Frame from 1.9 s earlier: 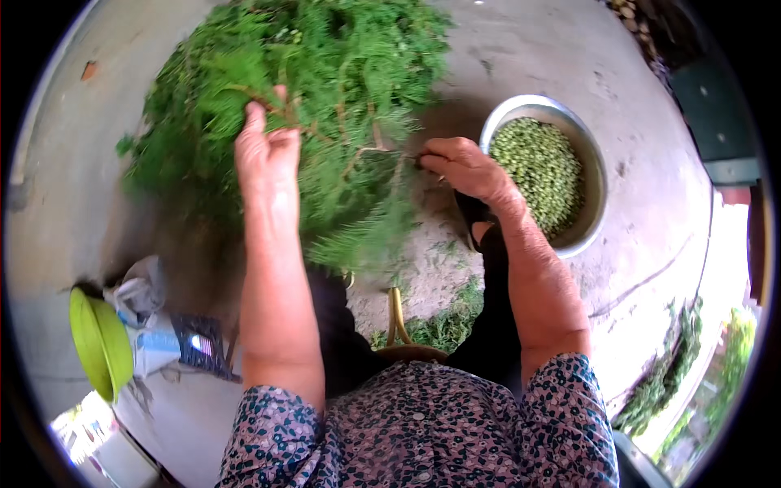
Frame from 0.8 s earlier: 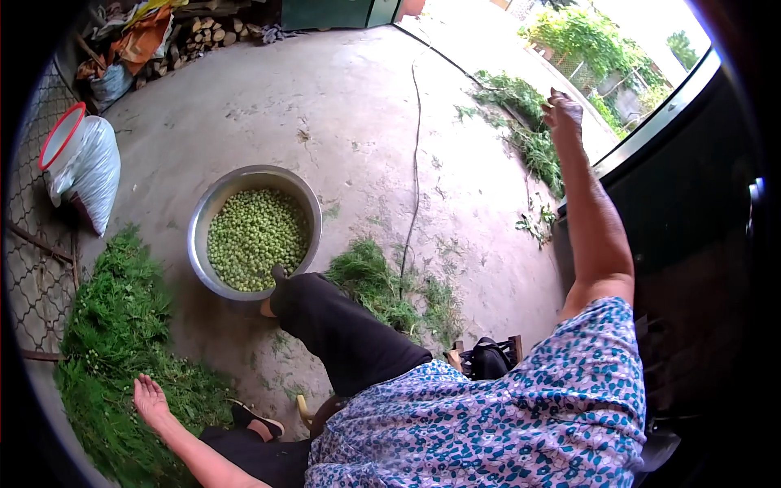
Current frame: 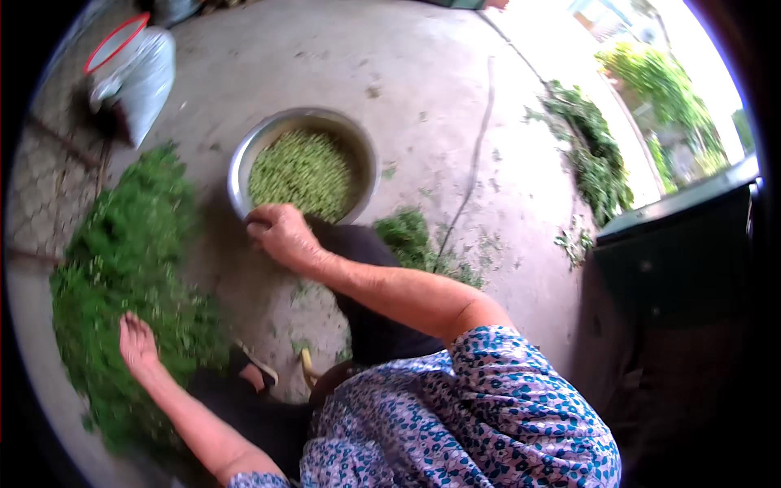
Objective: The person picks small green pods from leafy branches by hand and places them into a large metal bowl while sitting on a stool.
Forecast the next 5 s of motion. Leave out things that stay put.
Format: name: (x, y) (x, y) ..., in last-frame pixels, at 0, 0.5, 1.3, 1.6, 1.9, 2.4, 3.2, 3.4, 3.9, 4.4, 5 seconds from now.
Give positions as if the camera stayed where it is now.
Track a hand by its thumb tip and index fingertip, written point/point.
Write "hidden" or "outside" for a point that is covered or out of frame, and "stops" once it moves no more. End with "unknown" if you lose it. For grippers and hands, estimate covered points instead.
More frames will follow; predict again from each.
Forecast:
small sprig with yellow-green pods: hidden hidden hidden hidden hidden (246, 342) (173, 337) (177, 333) (165, 339) (178, 324) (173, 332)
left hand: (120, 318)/(125, 312) (104, 347)/(106, 341) (116, 408)/(116, 390) (118, 411)/(117, 391) (117, 408)/(116, 388) (116, 406)/(116, 388) (175, 347)/(173, 348) (177, 343)/(174, 343) (157, 343)/(159, 342) (190, 341)/(178, 329) (169, 335)/(168, 330)
right hand: (253, 227)/(251, 221) (302, 346)/(304, 343) (275, 356)/(267, 357) (257, 333)/(254, 333) (246, 330)/(241, 326) (240, 340)/(244, 342) (191, 357)/(196, 354) (189, 359)/(190, 353) (185, 319)/(173, 323) (186, 297)/(176, 310) (185, 303)/(174, 325)

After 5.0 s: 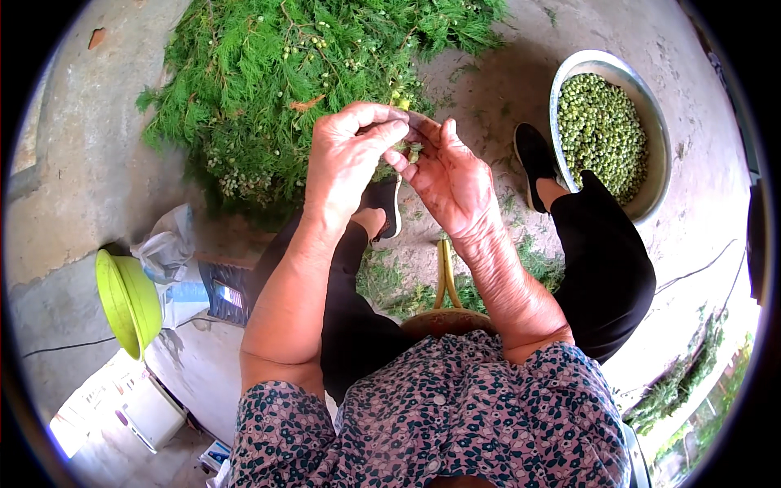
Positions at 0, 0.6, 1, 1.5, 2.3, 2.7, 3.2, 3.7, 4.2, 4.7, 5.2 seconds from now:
small sprig with yellow-green pods: (406, 126) (403, 127) (403, 124) (400, 120) (430, 132) (428, 128) (423, 124) (420, 131) (417, 131) (423, 134) (428, 130)
left hand: (403, 126)/(406, 119) (393, 145)/(395, 122) (395, 133)/(397, 127) (389, 132)/(392, 126) (411, 146)/(410, 140) (411, 137)/(409, 119) (408, 129)/(412, 123) (409, 134)/(412, 138) (402, 126)/(407, 131) (411, 131)/(418, 134) (419, 132)/(417, 139)
right hand: (458, 118)/(407, 117) (465, 117)/(409, 114) (427, 133)/(406, 117) (419, 140)/(410, 119) (447, 125)/(433, 115) (436, 131)/(432, 120) (430, 135)/(430, 126) (435, 136)/(433, 143) (446, 125)/(427, 124) (422, 145)/(419, 134) (430, 137)/(424, 134)

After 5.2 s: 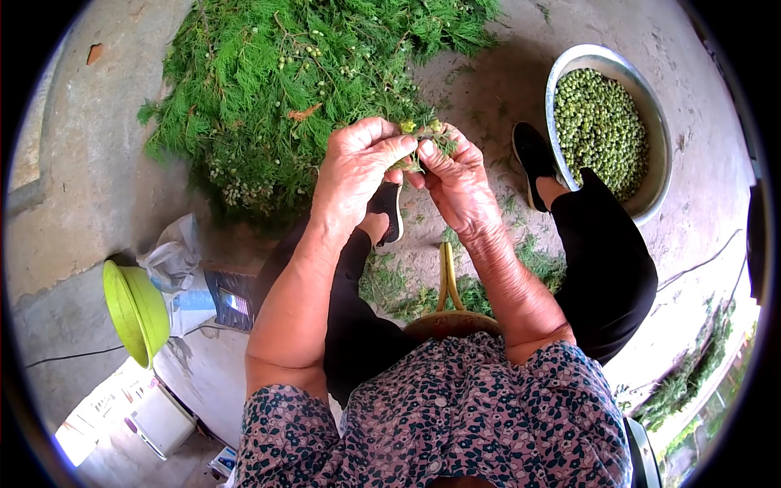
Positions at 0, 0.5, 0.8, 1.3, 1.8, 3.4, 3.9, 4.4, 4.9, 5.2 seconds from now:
small sprig with yellow-green pods: (421, 135) (419, 136) (417, 135) (419, 147) (423, 154) hidden hidden hidden hidden hidden
small dark tuft of cypress foliage: hidden hidden hidden hidden hidden (397, 161) (389, 164) (454, 153) hidden hidden
left hand: (412, 137)/(411, 145) (415, 137)/(420, 142) (405, 138)/(408, 141) (419, 147)/(417, 150) (421, 158)/(415, 162) (472, 299)/(485, 282) (448, 277)/(453, 251) (467, 274)/(470, 254) (459, 257)/(472, 232) (462, 203)/(464, 177)
right hand: (424, 142)/(418, 139) (431, 139)/(421, 138) (458, 125)/(433, 126) (444, 129)/(433, 140) (444, 130)/(429, 125) (403, 172)/(408, 163) (397, 165)/(401, 166) (451, 150)/(452, 147) (477, 231)/(477, 224) (379, 153)/(368, 127)

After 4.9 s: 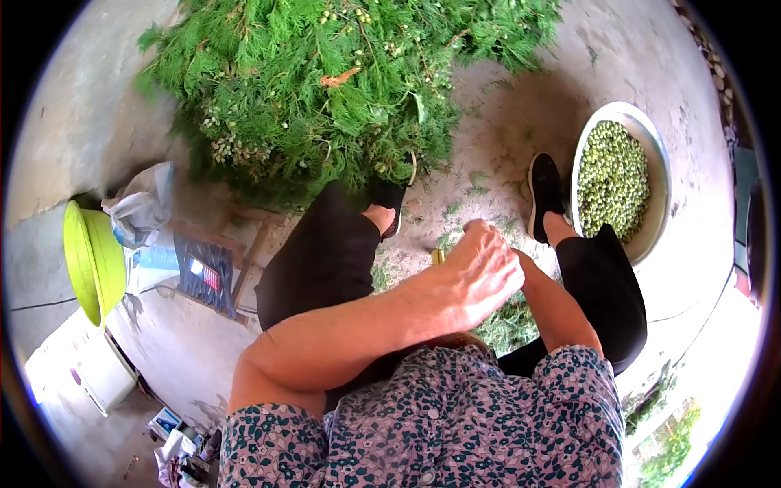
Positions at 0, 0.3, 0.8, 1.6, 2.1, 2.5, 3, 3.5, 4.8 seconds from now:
broad-leaved vine: (420, 107) (420, 107) (387, 87) (499, 39) (624, 130) (561, 57) (544, 62) (568, 47) hidden
left hand: (482, 281)/(499, 260) (503, 234)/(509, 207) (503, 209)/(501, 198) (469, 132)/(455, 124) (423, 74)/(416, 61) (498, 90)/(508, 97) (580, 230)/(629, 223) (396, 80)/(399, 57) (388, 56)/(379, 43)
right hand: (469, 243)/(468, 236) (394, 146)/(389, 116) (416, 79)/(420, 78) (591, 5)/outside unknown

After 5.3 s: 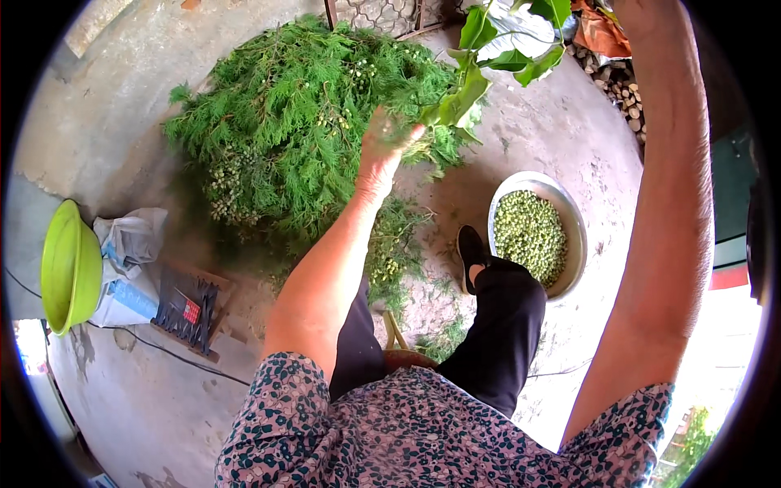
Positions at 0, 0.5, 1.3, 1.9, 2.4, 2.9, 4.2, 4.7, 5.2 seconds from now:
broad-leaved vine: (482, 61) (451, 91) (494, 243) (506, 260) (480, 278) (465, 271) hidden hidden hidden
left hand: (424, 136)/(404, 101) (413, 151)/(418, 148) (420, 210)/(406, 186) (429, 225)/(433, 209) (460, 229)/(459, 220) (438, 208)/(428, 199) (361, 180)/(362, 179) (350, 150)/(353, 151) (444, 204)/(446, 204)

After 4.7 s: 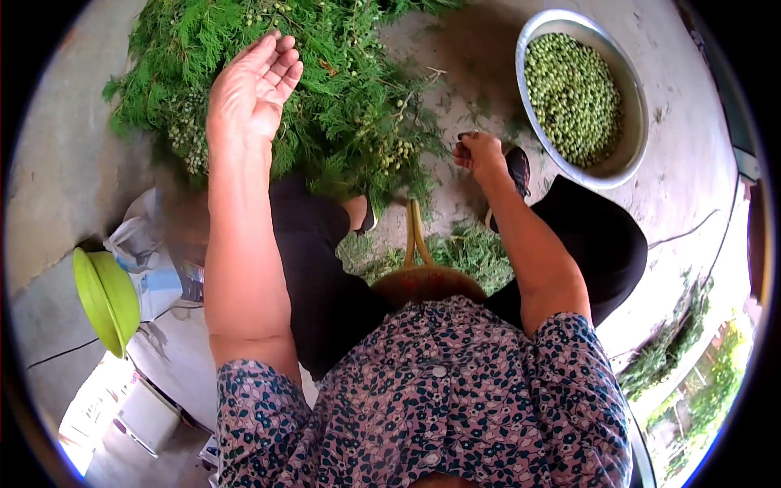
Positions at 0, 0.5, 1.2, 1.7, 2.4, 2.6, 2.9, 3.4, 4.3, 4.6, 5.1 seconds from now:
cypress branch with yellow-green pod clusters: (392, 148) (392, 148) (341, 69) (244, 1) stops
cypress sprig with pale green pods: hidden hidden hidden hidden (344, 78) (351, 66) (363, 39) (376, 9) outside outside outside
left hand: (269, 38)/(277, 37) (439, 71)/(446, 69) (489, 127)/(486, 113) (472, 106)/(469, 93) (471, 111)/(473, 96) (476, 111)/(480, 97) (471, 97)/(470, 83) (438, 52)/(441, 48) (387, 0)/(406, 29) outside outside
right hand: (463, 134)/(460, 134) (419, 99)/(417, 86) (455, 44)/(467, 37) outside (350, 60)/(358, 43) (363, 47)/(367, 39) outside outside outside outside (423, 28)/(399, 15)

